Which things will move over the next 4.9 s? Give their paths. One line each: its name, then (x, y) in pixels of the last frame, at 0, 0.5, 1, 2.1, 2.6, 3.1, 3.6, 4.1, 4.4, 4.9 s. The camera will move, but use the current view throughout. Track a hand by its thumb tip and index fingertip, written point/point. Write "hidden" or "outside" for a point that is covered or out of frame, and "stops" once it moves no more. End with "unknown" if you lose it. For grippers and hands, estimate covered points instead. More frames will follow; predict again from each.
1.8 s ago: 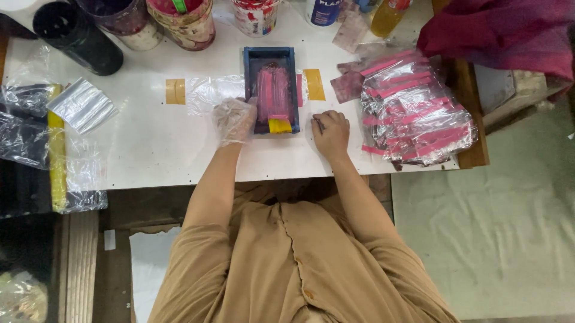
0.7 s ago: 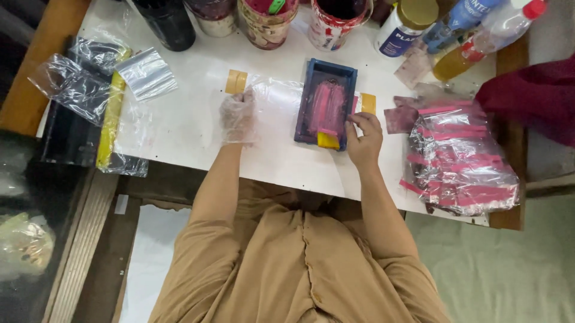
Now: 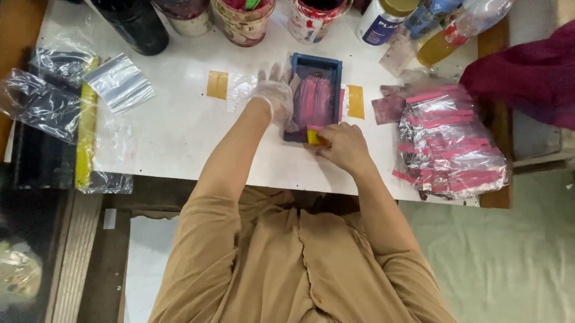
yellow squeegee: (317, 136) (316, 119) (318, 91) (319, 82) (318, 84) (319, 86) (313, 91) (315, 106) (314, 81) (309, 124)
left hand: (290, 127)/(298, 76) (289, 125)/(296, 73) (290, 123)/(296, 72) (296, 95)/(300, 73) (295, 94)/(298, 73) (296, 94)/(299, 74) (296, 93)/(301, 71) (291, 97)/(299, 77) stops
right hand: (318, 152)/(318, 136) (327, 118)/(323, 115) (328, 93)/(327, 95) (324, 76)/(324, 69) (327, 86)/(324, 85) (329, 87)/(322, 87) (324, 90)/(318, 95) (325, 111)/(320, 106) (324, 79)/(317, 83) (319, 126)/(314, 129)

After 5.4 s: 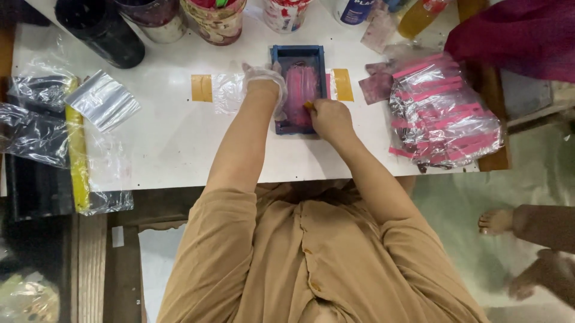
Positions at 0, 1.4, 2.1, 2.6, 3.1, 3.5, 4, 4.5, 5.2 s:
yellow squeegee: (309, 105) (299, 110) (300, 118) (293, 76) (300, 77) (295, 92) (304, 121) (311, 125) (313, 127)
left hand: (281, 91)/(283, 64) (274, 94)/(277, 66) (276, 96)/(277, 64) (279, 90)/(278, 62) (279, 92)/(279, 62) (278, 89)/(278, 61) (281, 95)/(265, 59) (256, 75)/(242, 60) (268, 78)/(249, 63)
right hand: (312, 112)/(315, 114) (307, 111)/(305, 111) (307, 119)/(307, 122) (295, 77)/(294, 81) (307, 81)/(305, 78) (303, 90)/(302, 95) (311, 125)/(307, 119) (329, 107)/(336, 99) (320, 110)/(328, 101)

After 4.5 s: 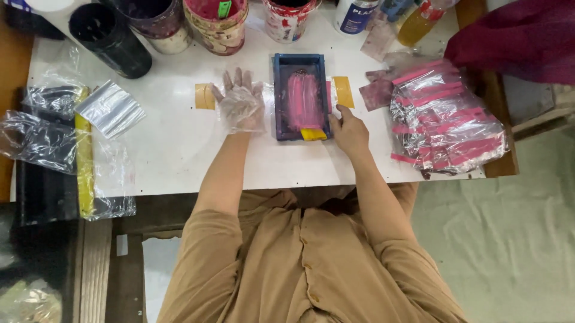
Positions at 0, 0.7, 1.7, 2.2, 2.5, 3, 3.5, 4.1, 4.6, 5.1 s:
blue screen printing frame: (301, 97) (302, 99) (303, 98) (303, 98) (303, 98) (305, 93) (342, 88) (343, 89) (322, 88) (272, 95)
yellow squeegee: (313, 134) (314, 136) (316, 135) (316, 135) (317, 135) (319, 132) (351, 131) (348, 135) (332, 130) (284, 133)
left hand: (259, 86)/(246, 73) (270, 88)/(252, 74) (272, 88)/(253, 74) (271, 89)/(253, 74) (271, 88)/(252, 74) (270, 88)/(251, 73) (248, 92)/(233, 79) (235, 104)/(210, 84) (240, 106)/(232, 95) (258, 114)/(246, 119)
right hand: (330, 116)/(337, 108) (321, 119)/(329, 110) (323, 118)/(330, 109) (323, 118)/(329, 109) (323, 118)/(329, 109) (328, 114)/(331, 108) (360, 116)/(361, 108) (361, 118)/(365, 107) (342, 111)/(345, 104) (290, 117)/(297, 106)

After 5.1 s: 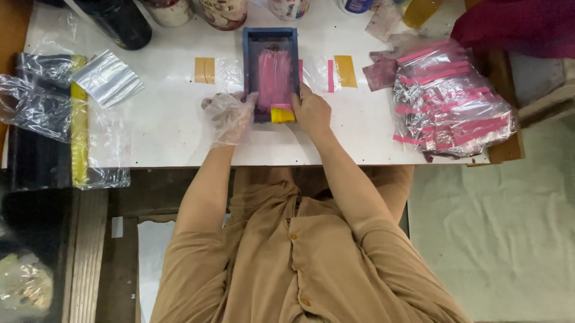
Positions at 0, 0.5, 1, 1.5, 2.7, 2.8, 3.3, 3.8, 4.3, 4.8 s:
left hand: (257, 94)/(244, 99) (250, 91)/(241, 95) (247, 94)/(241, 97) (242, 91)/(235, 96) (247, 90)/(241, 91) (247, 91)/(242, 92) (246, 92)/(240, 92) (239, 88)/(232, 84) (252, 97)/(235, 51) (248, 104)/(248, 50)
right hand: (289, 97)/(296, 87) (288, 103)/(294, 92) (303, 98)/(302, 88) (302, 101)/(297, 96) (299, 105)/(294, 101) (299, 104)/(293, 100) (299, 105)/(294, 101) (326, 89)/(320, 80) (277, 127)/(277, 113) (273, 135)/(278, 123)

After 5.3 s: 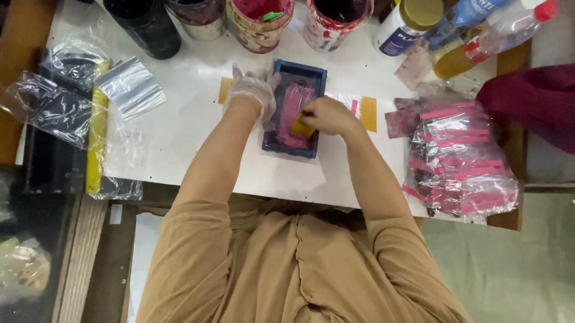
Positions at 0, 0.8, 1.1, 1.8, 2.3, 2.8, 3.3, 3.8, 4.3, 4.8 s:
yellow squeegee: (303, 127) (296, 98) (295, 126) (296, 86) (291, 135) (298, 83) (291, 136) (291, 107) (304, 85) (296, 138)
left hand: (266, 106)/(282, 74) (265, 104)/(282, 72) (263, 108)/(281, 72) (266, 104)/(282, 73) (260, 110)/(281, 72) (271, 101)/(283, 73) (263, 105)/(282, 73) (266, 104)/(282, 71) (266, 106)/(283, 72) (272, 125)/(279, 71)
right hand: (301, 120)/(304, 118) (296, 107)/(294, 105) (295, 140)/(292, 132) (299, 87)/(296, 90) (294, 144)/(290, 139) (300, 85)/(298, 85) (296, 140)/(290, 138) (292, 110)/(290, 111) (305, 89)/(301, 89) (301, 137)/(288, 137)

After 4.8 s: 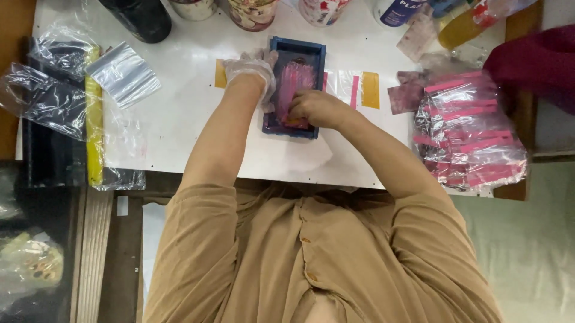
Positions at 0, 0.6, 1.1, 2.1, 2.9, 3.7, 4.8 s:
yellow squeegee: (296, 120) (305, 74) (294, 80) (287, 115) (285, 114) (291, 122) (298, 126)
left hand: (269, 108)/(274, 50) (272, 108)/(275, 52) (264, 84)/(277, 52) (264, 83)/(275, 52) (264, 89)/(277, 52) (264, 94)/(275, 52) (302, 82)/(293, 89)
right hand: (300, 119)/(287, 120) (314, 78)/(306, 77) (298, 84)/(294, 84) (293, 116)/(289, 117) (293, 114)/(285, 112) (291, 126)/(289, 119) (393, 103)/(388, 97)

